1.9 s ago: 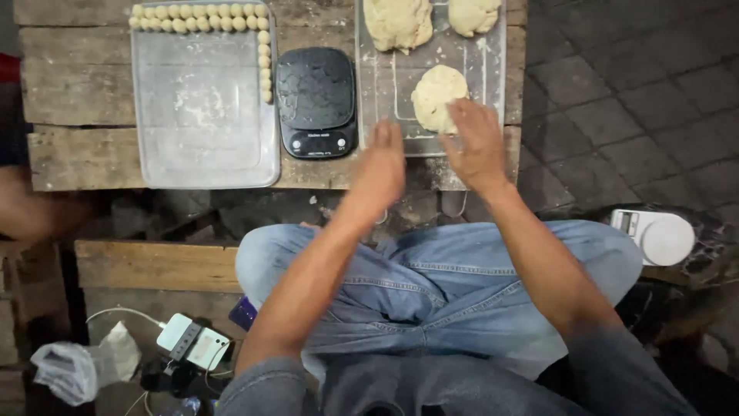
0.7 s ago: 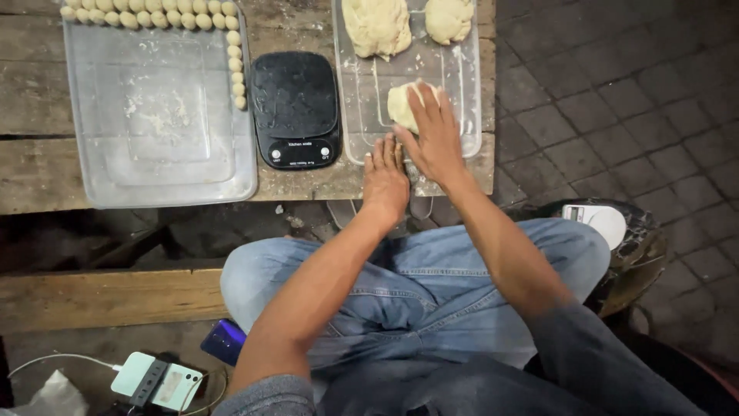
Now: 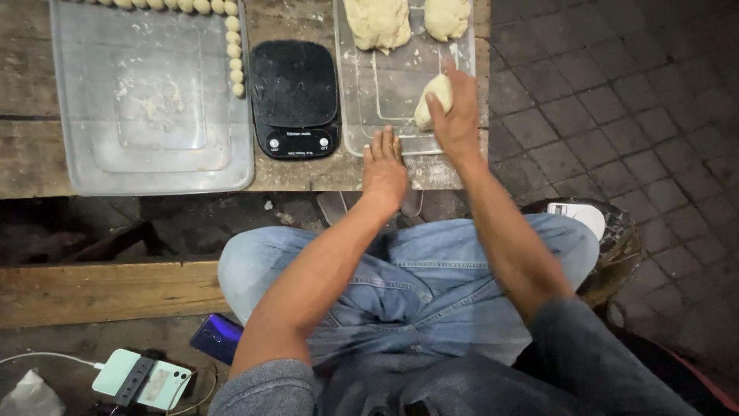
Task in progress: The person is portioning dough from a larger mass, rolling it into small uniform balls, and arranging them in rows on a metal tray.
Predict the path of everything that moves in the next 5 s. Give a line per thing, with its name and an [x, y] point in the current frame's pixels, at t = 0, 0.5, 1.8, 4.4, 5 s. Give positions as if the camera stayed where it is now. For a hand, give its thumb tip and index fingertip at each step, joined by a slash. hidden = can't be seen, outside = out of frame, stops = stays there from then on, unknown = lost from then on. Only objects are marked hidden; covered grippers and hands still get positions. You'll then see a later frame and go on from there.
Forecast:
medium round dough lump: [435, 102] [431, 122] [422, 101] [416, 96] [416, 96]
large dough mass: [376, 17] [376, 17] [376, 17] [381, 12] [390, 3]
left hand: [394, 170]/[395, 139] [397, 166]/[397, 138] [396, 171]/[398, 140] [404, 174]/[400, 143] outside
right hand: [429, 93]/[445, 65] [408, 136]/[406, 111] [423, 90]/[442, 80] outside [472, 67]/[490, 45]

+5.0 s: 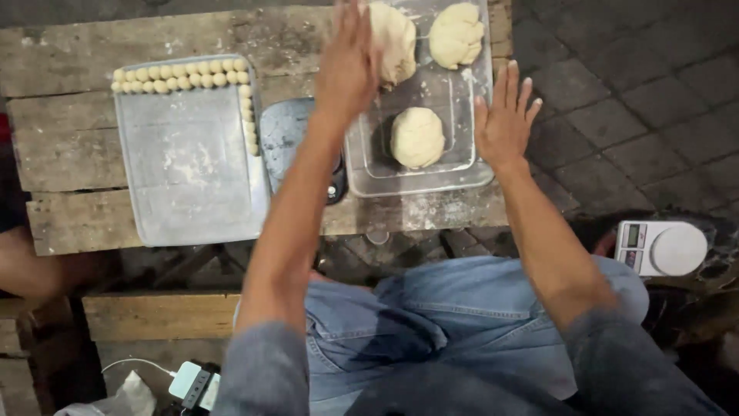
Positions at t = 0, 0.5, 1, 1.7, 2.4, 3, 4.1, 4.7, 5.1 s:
large dough mass: [382, 44] [383, 42] [381, 36] [384, 37] [385, 37] [385, 34] stops
left hand: [379, 46]/[364, 7] [425, 36]/outside [415, 53]/[407, 16] [391, 42]/[368, 3] [409, 39]/[390, 5] [418, 59]/[420, 21] [393, 55]/[372, 17] [420, 47]/[413, 7] [425, 50]/[426, 9]

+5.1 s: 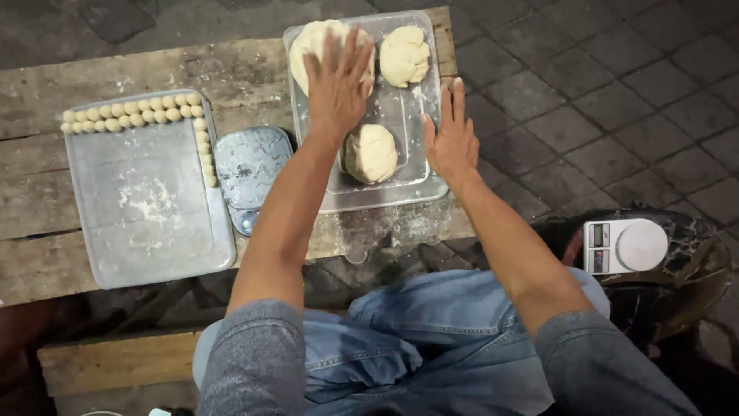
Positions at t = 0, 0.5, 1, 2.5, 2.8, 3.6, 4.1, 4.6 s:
large dough mass: [331, 61] [332, 66] [324, 110] stops
small dough ball: hidden hidden hidden [388, 175] [389, 168] [275, 163] [272, 170] [312, 160]
left hand: [371, 79]/[367, 41] [354, 79]/[332, 41] [354, 131]/[317, 90] [362, 188]/[380, 153] [376, 189]/[373, 148] [266, 159]/[274, 165] [247, 152]/[236, 152] [318, 166]/[313, 160]
right hand: [425, 117]/[444, 86] [424, 113]/[444, 83] [424, 117]/[444, 86] [390, 177]/[395, 169] [397, 176]/[401, 160] [402, 154]/[399, 148] [399, 155]/[399, 150] [374, 182]/[375, 164]

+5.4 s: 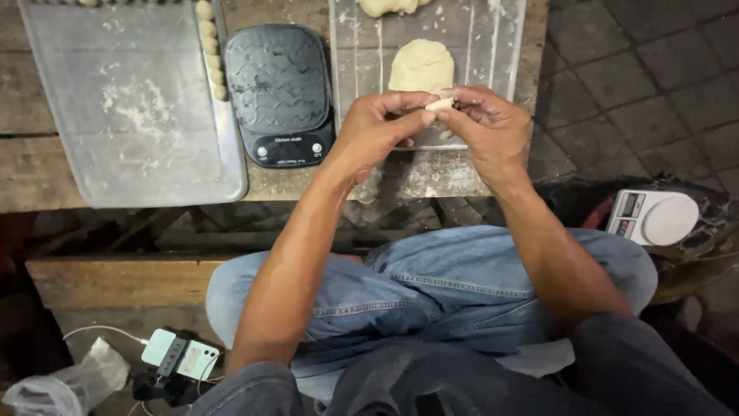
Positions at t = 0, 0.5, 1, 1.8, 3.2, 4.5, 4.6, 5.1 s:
small dough ball: [439, 105] [425, 97] [302, 85] [309, 98] [314, 93] [429, 99] hidden hidden
left hand: [434, 112]/[431, 98] [437, 98]/[427, 86] [289, 91]/[287, 65] [382, 87]/[385, 78] [335, 97]/[302, 100] [418, 78]/[422, 66] [426, 86]/[436, 69] [426, 110]/[453, 101]
right hand: [437, 113]/[449, 90] [435, 117]/[432, 85] [429, 122]/[449, 95] [451, 97]/[452, 91] [444, 100]/[448, 78] [431, 106]/[439, 89] [427, 112]/[433, 91] [448, 148]/[438, 81]

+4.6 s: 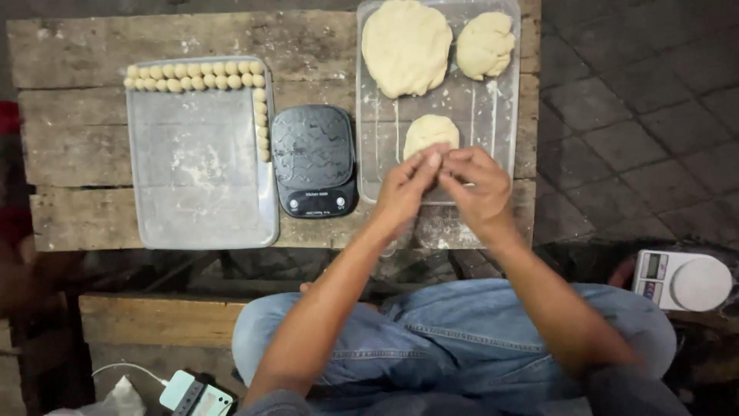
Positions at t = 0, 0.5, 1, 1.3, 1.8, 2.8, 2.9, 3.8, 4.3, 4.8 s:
left hand: [433, 154]/[442, 141] [433, 173]/[458, 166] [450, 221]/[452, 213] [442, 181]/[455, 151] [445, 175]/[464, 176] [435, 183]/[449, 171] [431, 187]/[454, 161] [456, 236]/[451, 190] [384, 163]/[381, 161] [247, 158]/[249, 146]
right hand: [434, 175]/[439, 158] [451, 204]/[440, 151] [427, 236]/[432, 181] [438, 267]/[455, 193] [421, 229]/[424, 172] [430, 220]/[437, 178] [468, 253]/[458, 202] [444, 215]/[446, 160] [493, 175]/[489, 121] [470, 159]/[457, 131]

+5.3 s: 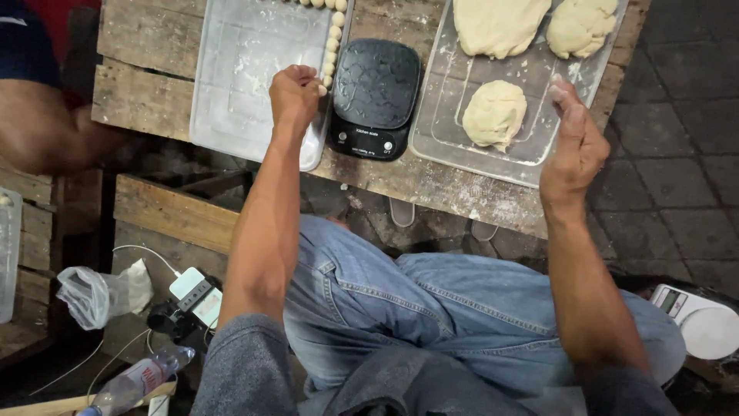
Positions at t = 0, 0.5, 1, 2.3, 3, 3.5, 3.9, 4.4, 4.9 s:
small dough piece: hidden hidden hidden [536, 122] [466, 88] [392, 84] [390, 85] [403, 78] [401, 89]
left hand: [313, 82]/[316, 75] [322, 94]/[320, 92] [319, 86]/[315, 85] [474, 159]/[504, 116] [466, 92]/[462, 79] [384, 71]/[381, 87] [383, 82]/[373, 67] [437, 102]/[438, 90] [400, 99]/[389, 83]
right hand: [577, 111]/[555, 92] [593, 106]/[565, 91] [556, 112]/[558, 111] [536, 128]/[547, 115] [561, 105]/[528, 115] [561, 104]/[536, 111] [548, 109]/[538, 109] [498, 133]/[505, 111] [501, 132]/[508, 112]

